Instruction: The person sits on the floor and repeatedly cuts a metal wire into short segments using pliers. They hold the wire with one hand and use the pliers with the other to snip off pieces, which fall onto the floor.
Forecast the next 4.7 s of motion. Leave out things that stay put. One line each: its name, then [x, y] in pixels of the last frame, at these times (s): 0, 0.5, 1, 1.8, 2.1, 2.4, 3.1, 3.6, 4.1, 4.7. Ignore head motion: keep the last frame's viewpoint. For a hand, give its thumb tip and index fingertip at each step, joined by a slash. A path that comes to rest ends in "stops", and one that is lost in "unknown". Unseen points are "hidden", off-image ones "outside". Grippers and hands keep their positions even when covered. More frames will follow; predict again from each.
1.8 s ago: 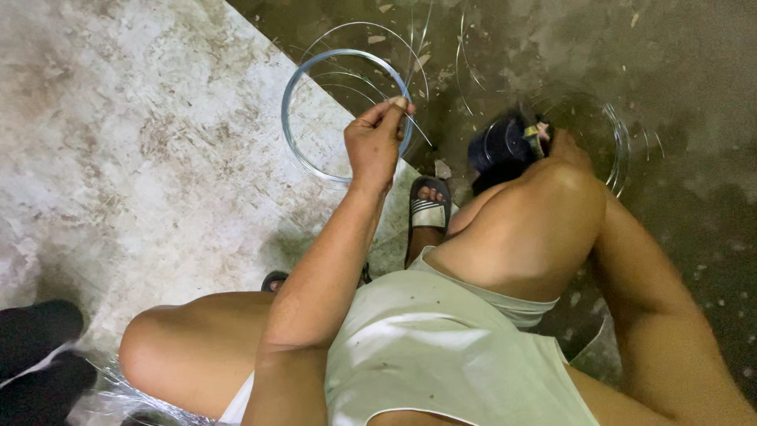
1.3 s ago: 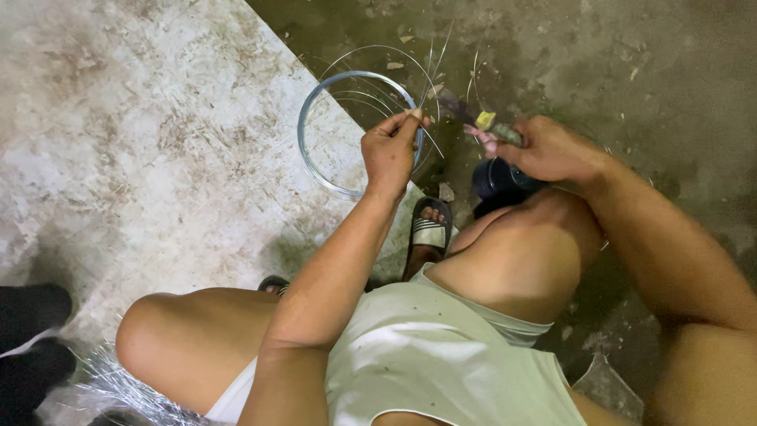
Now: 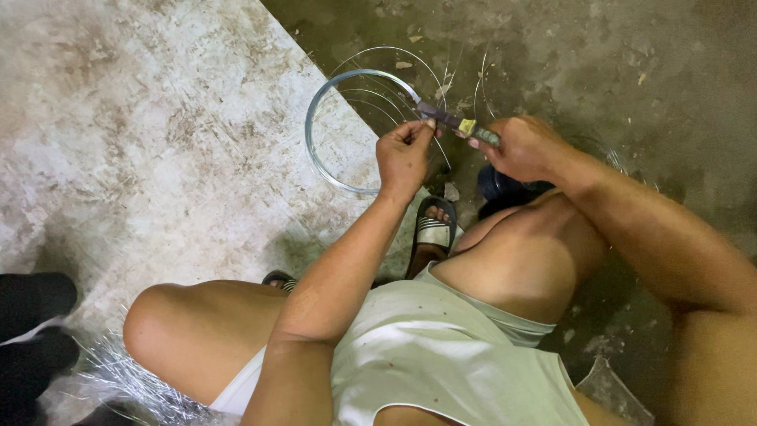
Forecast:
cutting pliers with taped handles: [465, 127] [521, 132] [530, 164] stops
coil of silver wire: [367, 131] [371, 132] [370, 130] [379, 128] [379, 126] [381, 122] [386, 98] [381, 110] [374, 123] [372, 134]
bunch of cut wire strands: hidden hidden hidden [415, 79] [457, 50] [496, 41] [513, 85] hidden hidden hidden
left hand: [431, 121]/[437, 130] [427, 118]/[433, 125] [435, 124]/[440, 129] [454, 146]/[453, 146] [458, 137]/[457, 139] [451, 139]/[452, 139] [414, 121]/[420, 124] [409, 112]/[415, 112] [394, 107]/[395, 104] [400, 107]/[405, 103]
right hand: [474, 148]/[491, 148] [525, 160]/[529, 157] [530, 176]/[552, 163] [453, 127]/[452, 128] [455, 113]/[452, 120] [495, 83]/[493, 87] [525, 92]/[529, 93] [460, 118]/[457, 122] [429, 93]/[430, 88] [413, 107]/[406, 86]

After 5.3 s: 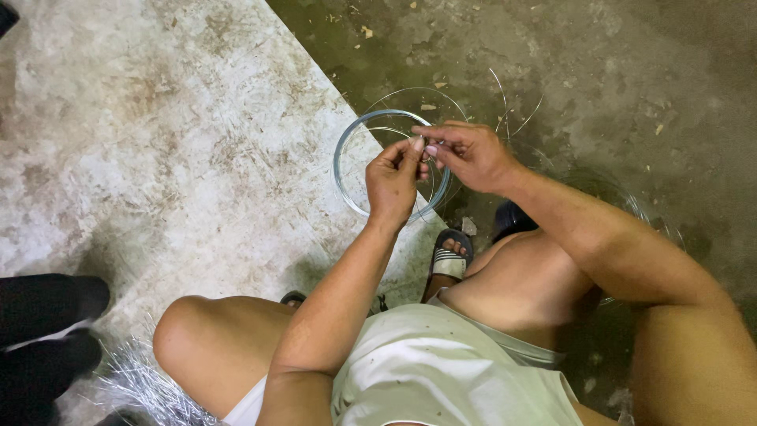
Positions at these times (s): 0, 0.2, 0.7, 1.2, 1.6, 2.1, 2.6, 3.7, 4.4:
coil of silver wire: [393, 166] [391, 167] [406, 180] [401, 181] [400, 184] [390, 182] [390, 175] [390, 166] [392, 165]
left hand: [419, 142]/[425, 141] [408, 121]/[414, 125] [398, 18]/[410, 15] [448, 110]/[464, 91] [430, 69]/[445, 55] [413, 51]/[431, 38] [421, 50]/[444, 41] [439, 129]/[444, 128] [442, 134]/[441, 136]
right hand: [432, 150]/[417, 128] [429, 157]/[418, 141] [419, 122]/[409, 123] outside/[467, 0] outside [426, 101]/[420, 103] [430, 95]/[425, 95] [469, 70]/[461, 74] [470, 84]/[468, 83]

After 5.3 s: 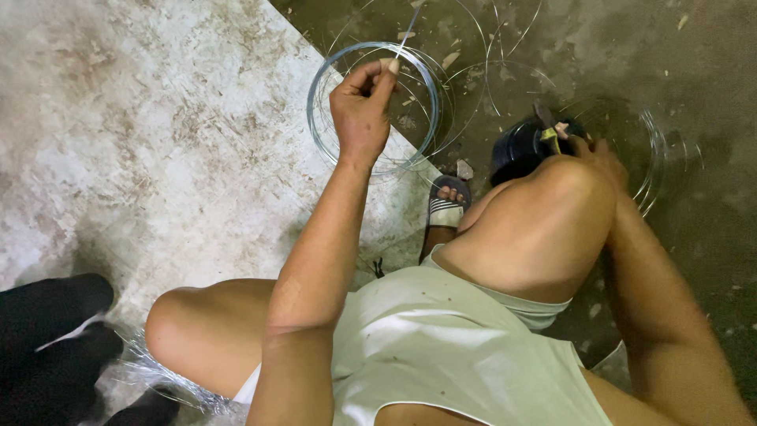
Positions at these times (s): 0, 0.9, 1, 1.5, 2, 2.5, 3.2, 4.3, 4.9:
cutting pliers with taped handles: [551, 135] [457, 80] [447, 82] [433, 79] [438, 85] [474, 100] [540, 133] hidden [532, 132]
coil of silver wire: [373, 108] [355, 122] [354, 123] [353, 118] [357, 113] [361, 118] [362, 112] [371, 110] [371, 97]
bunch of cut wire strands: hidden hidden hidden hidden hidden hidden hidden [356, 31] outside
left hand: [394, 68]/[394, 65] [389, 63]/[393, 64] [389, 64]/[393, 66] [396, 73]/[402, 75] [401, 81]/[406, 86] [396, 80]/[400, 82] [413, 96]/[416, 96] [418, 127]/[414, 126] [367, 101]/[368, 98]
right hand: [554, 168]/[572, 142] [479, 118]/[465, 110] [470, 118]/[457, 109] [456, 115]/[467, 109] [460, 114]/[468, 108] [493, 131]/[492, 134] [534, 140]/[551, 125] [424, 94]/[414, 96] [544, 24]/[536, 29]

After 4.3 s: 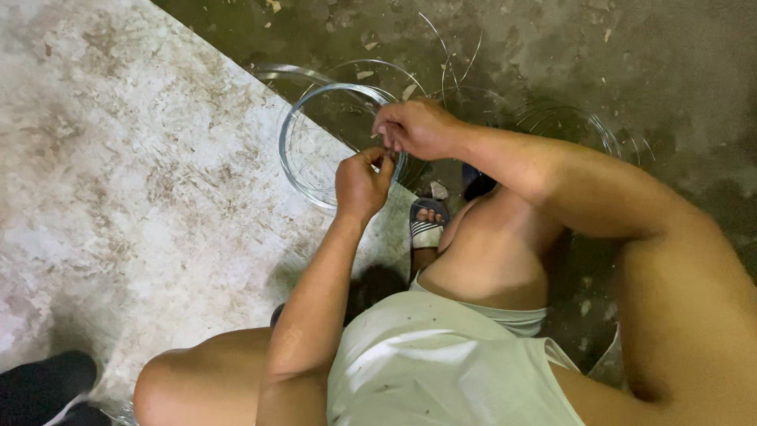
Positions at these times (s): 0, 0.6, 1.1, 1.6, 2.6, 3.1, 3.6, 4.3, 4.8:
coil of silver wire: [343, 147] [341, 136] [336, 133] [343, 148] [356, 144] [349, 144] [342, 147] [331, 152] [332, 165]
bunch of cut wire strands: [319, 78] [483, 26] hidden hidden hidden hidden hidden hidden hidden
left hand: [389, 156]/[386, 156] [337, 140]/[338, 137] [306, 148]/[308, 142] [277, 129]/[283, 128] [263, 108]/[251, 99] [262, 102]/[254, 103] unknown
right hand: [390, 126]/[381, 130] [493, 49]/[487, 54] [503, 83]/[514, 84] [440, 194]/[436, 196] [405, 190]/[394, 183] [415, 185]/[414, 181] [444, 175]/[442, 176] [522, 98]/[516, 100] [374, 133]/[373, 130]

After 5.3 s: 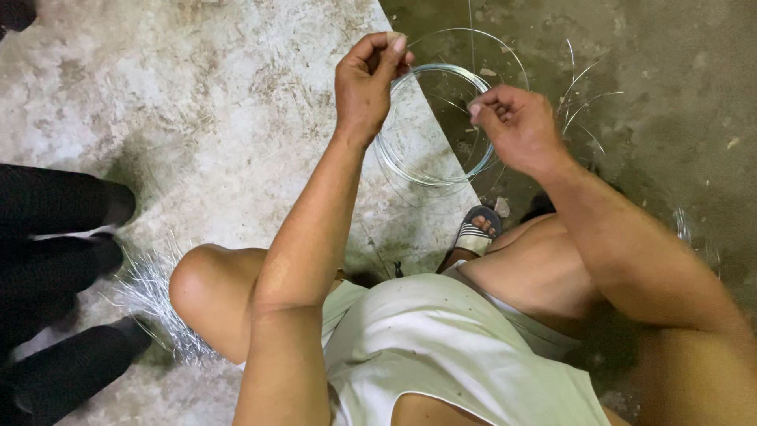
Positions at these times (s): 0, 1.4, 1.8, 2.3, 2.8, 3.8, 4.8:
left hand: [399, 41]/[404, 40] [420, 185]/[418, 178] [418, 197]/[417, 191] [359, 142]/[358, 138] [373, 146]/[370, 141] [413, 173]/[414, 166] [407, 167]/[408, 159]
right hand: [476, 108]/[473, 109] [412, 144]/[405, 142] [421, 145]/[413, 140] [466, 109]/[460, 102] [466, 104]/[460, 96] [407, 151]/[397, 147] [412, 141]/[411, 137]

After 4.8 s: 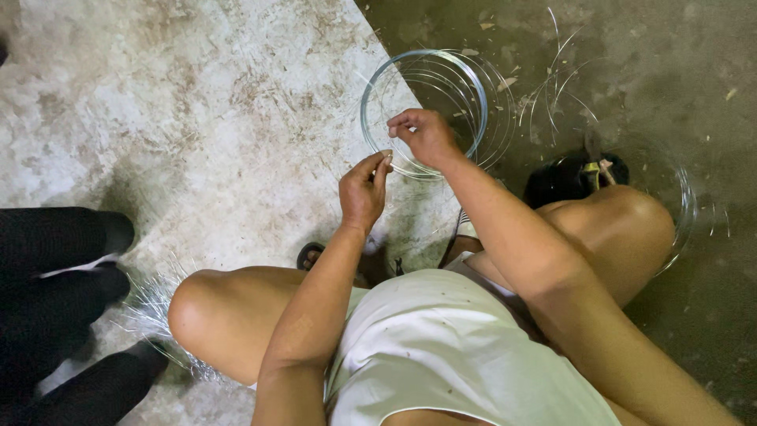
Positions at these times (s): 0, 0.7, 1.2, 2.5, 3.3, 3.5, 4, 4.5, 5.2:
left hand: [389, 159]/[389, 151] [383, 147]/[387, 141] [397, 127]/[401, 125] [358, 95]/[368, 87] [410, 121]/[421, 125] [406, 114]/[418, 117] [396, 86]/[409, 92] outside [437, 53]/[469, 66]
right hand: [392, 131]/[390, 127] [415, 152]/[411, 150] [411, 112]/[405, 99] [383, 152]/[375, 155] [421, 104]/[417, 96] [416, 99]/[414, 79] [417, 86]/[410, 56] [388, 109]/[373, 109] outside

